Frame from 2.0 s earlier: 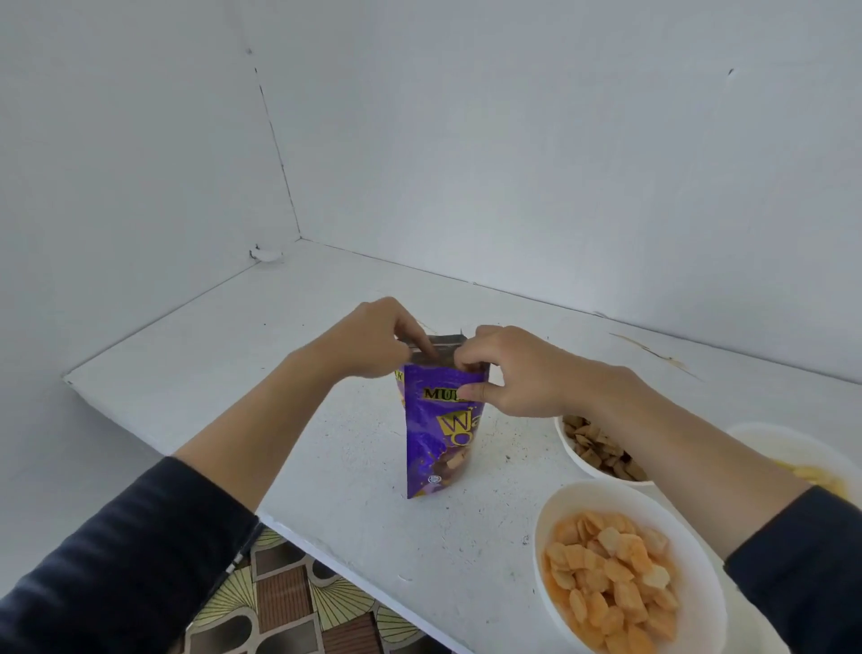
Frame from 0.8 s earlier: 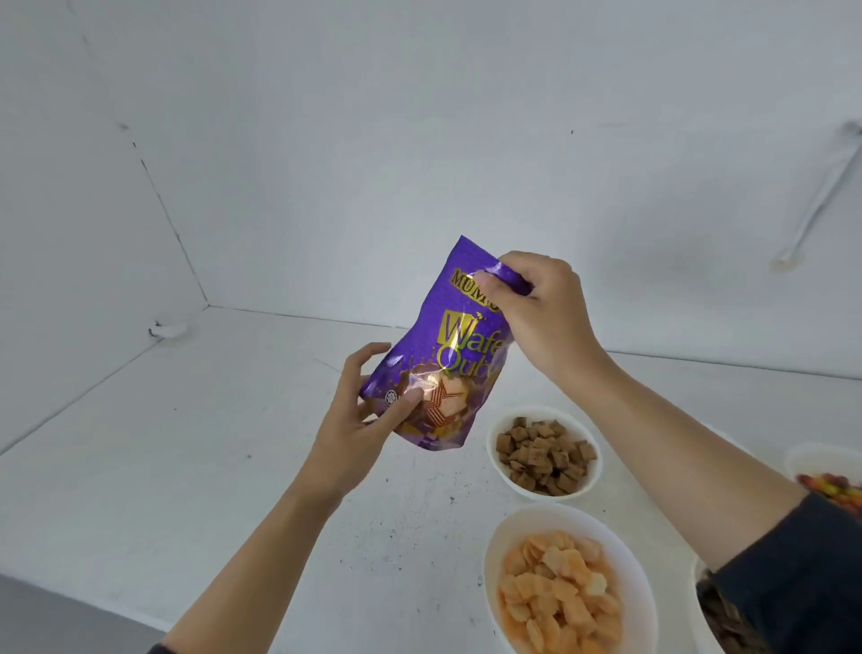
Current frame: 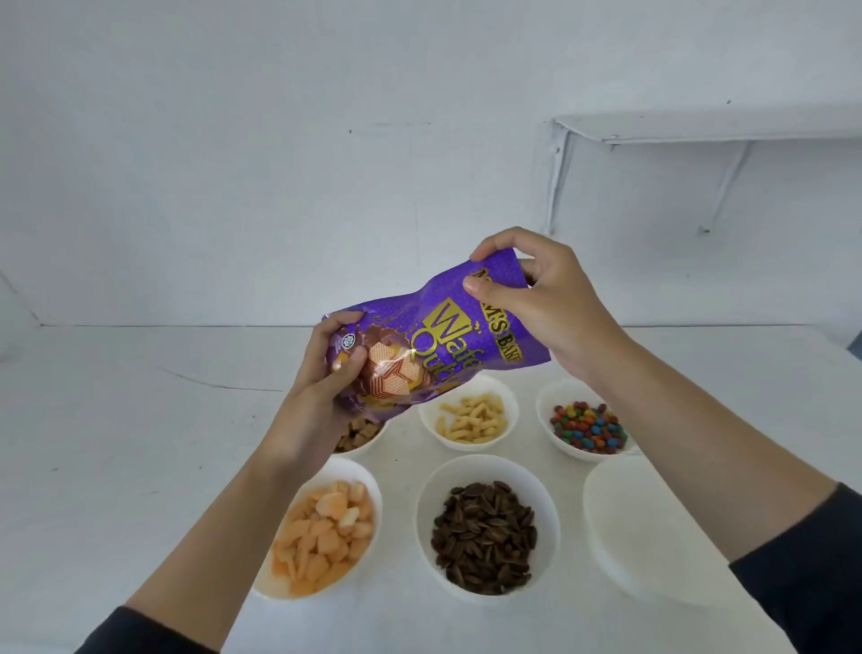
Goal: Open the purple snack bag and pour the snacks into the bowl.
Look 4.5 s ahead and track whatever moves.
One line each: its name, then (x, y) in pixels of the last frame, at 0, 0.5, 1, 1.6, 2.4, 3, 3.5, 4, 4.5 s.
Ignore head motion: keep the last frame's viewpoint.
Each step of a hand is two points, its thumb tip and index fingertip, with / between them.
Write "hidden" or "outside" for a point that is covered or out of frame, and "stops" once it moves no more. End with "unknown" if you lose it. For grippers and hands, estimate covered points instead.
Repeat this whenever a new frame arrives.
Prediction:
purple wafer snack bag: (435, 336) (579, 415) (620, 459) (652, 444) (662, 450) (661, 444) (689, 410) (668, 469) (680, 467)
left hand: (364, 351)/(364, 317) (512, 396)/(505, 367) (580, 430)/(560, 390) (623, 387)/(601, 355) (633, 379)/(631, 355) (662, 379)/(651, 344) (732, 320)/(721, 264) (700, 385)/(683, 340) (708, 376)/(693, 331)
right hand: (468, 284)/(476, 264) (643, 389)/(652, 372) (673, 447)/(685, 433) (724, 443)/(705, 418) (728, 456)/(701, 426) (717, 459)/(701, 432) (740, 426)/(733, 409) (708, 469)/(709, 459) (727, 471)/(717, 458)

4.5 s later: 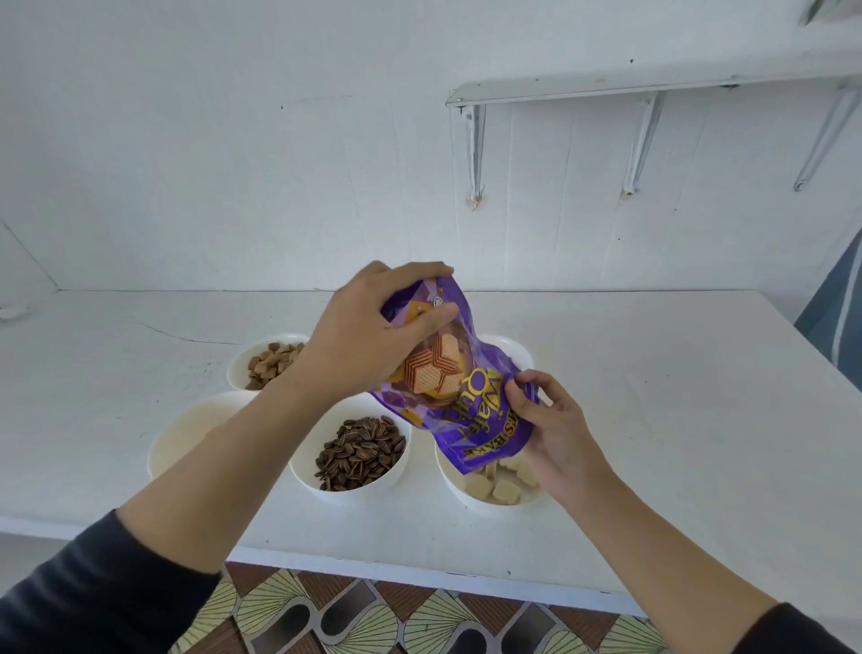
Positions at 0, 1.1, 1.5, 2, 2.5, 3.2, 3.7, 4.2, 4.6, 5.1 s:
purple wafer snack bag: (450, 380) (440, 319) (448, 342) (435, 358) (414, 364) (302, 384) outside outside outside outside
left hand: (451, 300)/(452, 264) (433, 241)/(431, 192) (429, 288)/(445, 254) (397, 320)/(404, 290) (369, 362)/(344, 321) (261, 431)/(269, 360) outside outside outside outside
right hand: (504, 389)/(513, 383) (512, 344)/(523, 332) (513, 359)/(526, 349) (498, 348)/(516, 331) (477, 360)/(485, 346) (332, 300)/(332, 299) outside outside outside outside

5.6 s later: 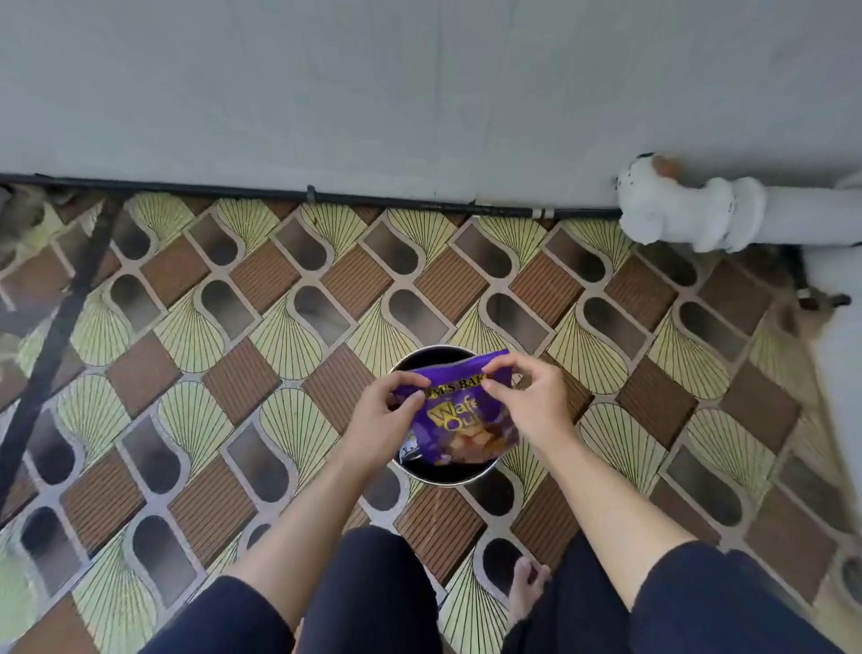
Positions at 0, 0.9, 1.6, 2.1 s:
purple wafer snack bag: (461, 410) (450, 430) (430, 367) (439, 390)
left hand: (417, 388)/(429, 384) (408, 413)/(422, 409) (389, 348)/(403, 347) (401, 353)/(414, 370)
right hand: (485, 384)/(486, 373) (478, 408)/(480, 403) (463, 352)/(462, 346) (461, 348)/(463, 349)

